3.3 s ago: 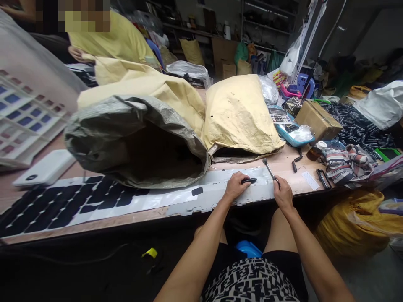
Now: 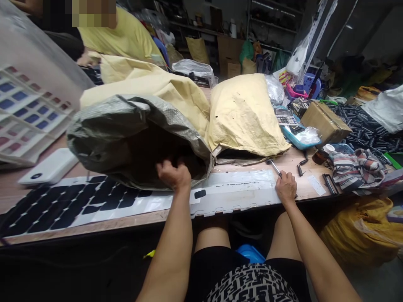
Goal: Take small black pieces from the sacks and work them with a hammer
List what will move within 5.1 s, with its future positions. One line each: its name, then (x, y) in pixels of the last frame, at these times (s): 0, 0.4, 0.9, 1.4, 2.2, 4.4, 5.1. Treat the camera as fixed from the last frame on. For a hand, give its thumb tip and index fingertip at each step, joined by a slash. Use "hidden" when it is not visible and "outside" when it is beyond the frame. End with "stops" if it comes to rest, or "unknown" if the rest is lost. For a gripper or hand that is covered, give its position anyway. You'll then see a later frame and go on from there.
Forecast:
small metal hammer: (276, 169) (276, 170) (277, 169) (268, 192) (272, 176) (277, 170) (277, 171)
left hand: (183, 157)/(179, 154) (254, 187)/(255, 185) stops
right hand: (281, 177)/(281, 173) (281, 177)/(281, 173) (282, 178)/(281, 173) (275, 204)/(271, 197) (279, 187)/(278, 181) (281, 179)/(282, 174) (282, 179)/(282, 174)

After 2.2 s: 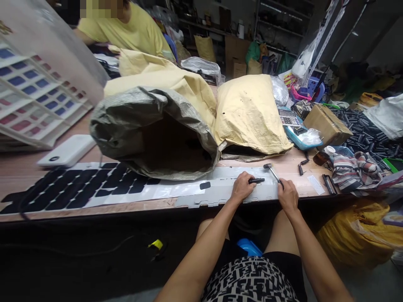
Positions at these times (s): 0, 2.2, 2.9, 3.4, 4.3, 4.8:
small metal hammer: (274, 174) (279, 169) (279, 169) (268, 186) (280, 172) (280, 169)
small black piece: hidden hidden (256, 180) (256, 180) (257, 179) (251, 191)
right hand: (280, 184)/(279, 180) (283, 178)/(284, 173) (283, 178)/(283, 173) (275, 198)/(272, 192) (284, 182)/(283, 177) (284, 177)/(285, 172)

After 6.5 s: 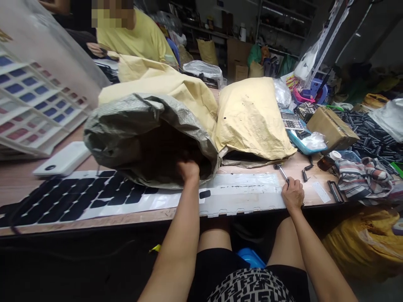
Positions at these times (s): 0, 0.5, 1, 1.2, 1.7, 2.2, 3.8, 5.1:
small metal hammer: (283, 174) (283, 175) (276, 189) (270, 197) (270, 192) (283, 175) (283, 177) (272, 194)
right hand: (287, 184)/(289, 179) (287, 184)/(289, 179) (283, 200)/(280, 192) (278, 208)/(274, 200) (278, 202)/(275, 195) (288, 185)/(289, 180) (288, 186)/(289, 181) (280, 209)/(276, 201)

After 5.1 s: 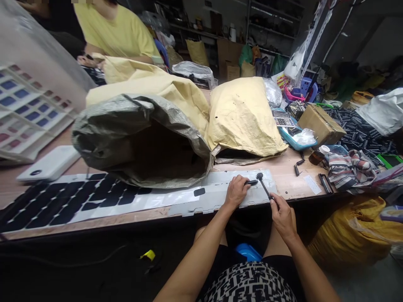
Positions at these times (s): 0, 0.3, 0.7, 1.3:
small metal hammer: (265, 188) (264, 189) (268, 176) (276, 167)
small black piece: (251, 183) (251, 182) (251, 182) (260, 212)
left hand: (248, 184)/(250, 182) (248, 184)/(250, 182) (248, 184)/(250, 181) (255, 214)/(258, 209)
right hand: (272, 201)/(268, 194) (271, 200)/(267, 194) (275, 188)/(273, 182) (281, 176)/(281, 171)

